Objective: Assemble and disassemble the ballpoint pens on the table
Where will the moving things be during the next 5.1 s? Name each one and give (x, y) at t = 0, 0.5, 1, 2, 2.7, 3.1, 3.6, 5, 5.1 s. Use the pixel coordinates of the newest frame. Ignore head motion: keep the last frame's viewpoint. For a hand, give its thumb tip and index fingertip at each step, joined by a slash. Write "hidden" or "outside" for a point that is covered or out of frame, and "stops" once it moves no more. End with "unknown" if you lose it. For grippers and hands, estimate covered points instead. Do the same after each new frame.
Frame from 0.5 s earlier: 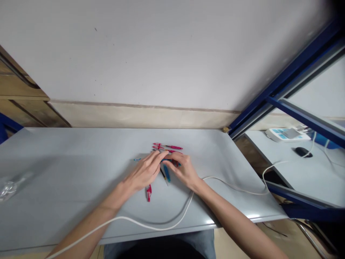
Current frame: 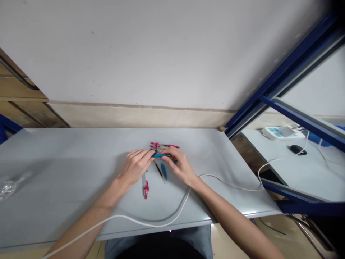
clear pen barrel with red clip: (146, 187) (146, 187) (146, 187) (146, 187) (146, 187) (146, 187) (146, 187) (140, 176) (138, 174)
blue ballpoint pen: (154, 155) (158, 153) (159, 153) (159, 155) (160, 163) (160, 161) (160, 161) (161, 167) (161, 167)
left hand: (154, 157)/(156, 153) (154, 157)/(161, 152) (154, 157)/(161, 150) (152, 155)/(154, 155) (154, 159)/(155, 159) (153, 159)/(157, 159) (154, 158)/(155, 157) (141, 174)/(138, 179) (140, 170)/(136, 176)
right hand: (163, 156)/(159, 154) (166, 151)/(165, 157) (169, 147)/(170, 158) (168, 148)/(172, 160) (167, 169)/(177, 172) (169, 168)/(177, 169) (170, 164)/(176, 164) (159, 168)/(155, 167) (159, 168)/(155, 167)

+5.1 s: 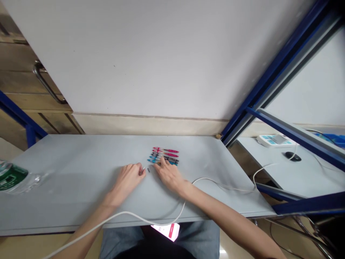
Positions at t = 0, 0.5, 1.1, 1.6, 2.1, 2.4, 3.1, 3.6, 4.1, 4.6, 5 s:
clear pen barrel with red clip: (142, 171) (145, 151) (151, 157) (154, 153) (152, 156) (153, 156) hidden hidden (153, 156) (132, 164) (129, 163)
black ink refill: hidden (161, 157) (169, 148) (159, 152) (158, 154) (158, 155) hidden hidden hidden hidden hidden
small metal spring: (149, 170) (149, 170) (149, 170) (149, 170) (149, 170) (149, 170) (154, 165) (158, 160) (160, 155) hidden hidden
left hand: (143, 170)/(140, 175) (150, 150)/(150, 150) (156, 156)/(158, 155) (155, 154)/(160, 154) (154, 156)/(157, 156) (155, 157)/(157, 159) (149, 154)/(154, 150) (148, 155)/(154, 153) (151, 158)/(157, 158) (159, 163)/(158, 164) (155, 159)/(158, 158)
right hand: (160, 169)/(156, 169) (160, 156)/(163, 161) (171, 144)/(172, 148) (161, 152)/(160, 153) (163, 153)/(162, 153) (159, 156)/(160, 159) (149, 172)/(147, 170) (159, 159)/(158, 158) (162, 154)/(163, 153) (157, 159)/(159, 165) (167, 166)/(169, 166)

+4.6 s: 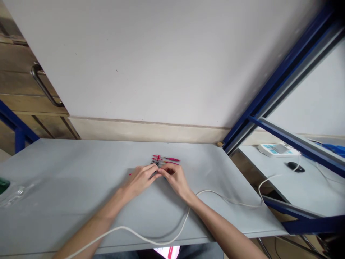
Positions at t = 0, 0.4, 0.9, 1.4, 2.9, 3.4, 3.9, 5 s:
clear pen barrel with red clip: (131, 174) (127, 174) (128, 176) (128, 176) (135, 173) (139, 173) hidden hidden
blue pen grip section: hidden (172, 178) (167, 177) (169, 174) (163, 173) (164, 170) stops
left hand: (160, 174)/(159, 175) (156, 168)/(159, 168) (157, 171)/(157, 173) (159, 174)/(160, 176) (157, 175)/(164, 168) (155, 172)/(168, 161) (160, 173)/(163, 169) (157, 168)/(158, 169)
right hand: (158, 169)/(160, 176) (168, 176)/(171, 177) (169, 179)/(169, 180) (167, 174)/(167, 173) (160, 173)/(159, 173) (165, 165)/(165, 172) (167, 162)/(172, 178) (167, 163)/(170, 173)

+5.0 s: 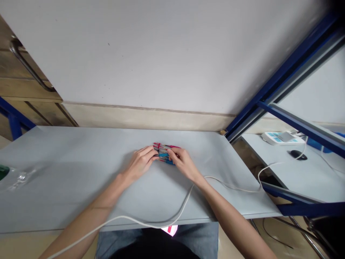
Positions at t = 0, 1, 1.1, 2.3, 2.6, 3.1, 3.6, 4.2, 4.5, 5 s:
blue pen grip section: (164, 155) (163, 161) (169, 163) hidden hidden (165, 160) (167, 160) (167, 153) (167, 154) (165, 157)
blue ballpoint pen: (164, 160) (164, 160) (164, 160) (159, 155) (160, 154) (159, 155) (161, 155) hidden hidden hidden
left hand: (157, 156)/(158, 156) (158, 160)/(158, 162) (160, 163)/(160, 164) (161, 161)/(160, 145) (160, 161)/(160, 144) (160, 161)/(161, 144) (162, 163)/(162, 145) (159, 154)/(162, 153) (154, 154)/(155, 160) (156, 155)/(155, 161)
right hand: (167, 151)/(170, 161) (165, 160)/(174, 168) (170, 152)/(175, 161) (162, 158)/(159, 143) (162, 160)/(160, 143) (164, 155)/(162, 143) (166, 162)/(168, 161) (168, 149)/(169, 152) (165, 153)/(162, 153) (166, 153)/(162, 155)

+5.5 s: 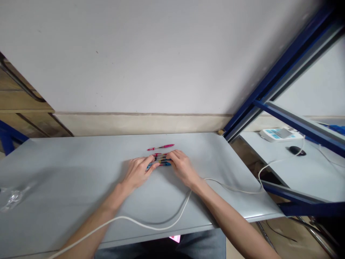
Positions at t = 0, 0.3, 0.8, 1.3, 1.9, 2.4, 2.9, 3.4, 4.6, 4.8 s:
clear pen barrel with red clip: hidden hidden (150, 159) (155, 163) (154, 185) (153, 191) stops
blue pen grip section: hidden hidden hidden hidden hidden hidden hidden (180, 187) (163, 187) (163, 187)
black ink refill: hidden hidden (159, 155) (163, 157) (169, 178) (167, 189) (166, 189) (160, 187) stops
left hand: (156, 162)/(154, 164) (154, 163)/(158, 164) (149, 160)/(151, 163) (160, 162)/(158, 169) (157, 170)/(155, 171) (156, 172)/(156, 173) (154, 172)/(155, 169) (155, 172)/(156, 170) (156, 164)/(161, 163) (159, 166)/(162, 159)
right hand: (170, 158)/(166, 162) (164, 163)/(158, 162) (175, 151)/(175, 159) (163, 164)/(159, 167) (164, 168)/(168, 177) (162, 182)/(165, 188) (158, 184)/(162, 182) (170, 177)/(169, 178) (168, 165)/(165, 164) (169, 161)/(168, 161)

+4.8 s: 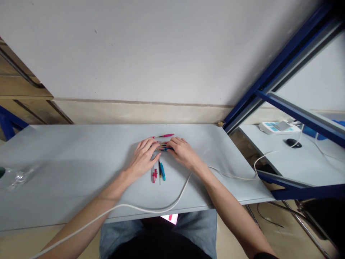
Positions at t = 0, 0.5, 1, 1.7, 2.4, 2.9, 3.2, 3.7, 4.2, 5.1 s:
left hand: (159, 152)/(161, 146) (151, 151)/(156, 153) (151, 153)/(156, 156) (155, 154)/(156, 157) (158, 152)/(159, 153) (148, 147)/(153, 150) (149, 145)/(152, 149) (150, 146)/(153, 150) stops
right hand: (169, 149)/(167, 149) (164, 149)/(160, 150) (161, 152)/(160, 151) (163, 151)/(162, 152) (167, 150)/(161, 152) (170, 144)/(170, 147) (163, 157)/(163, 160) (158, 165)/(159, 167) (158, 164)/(161, 167) (159, 157)/(160, 160)

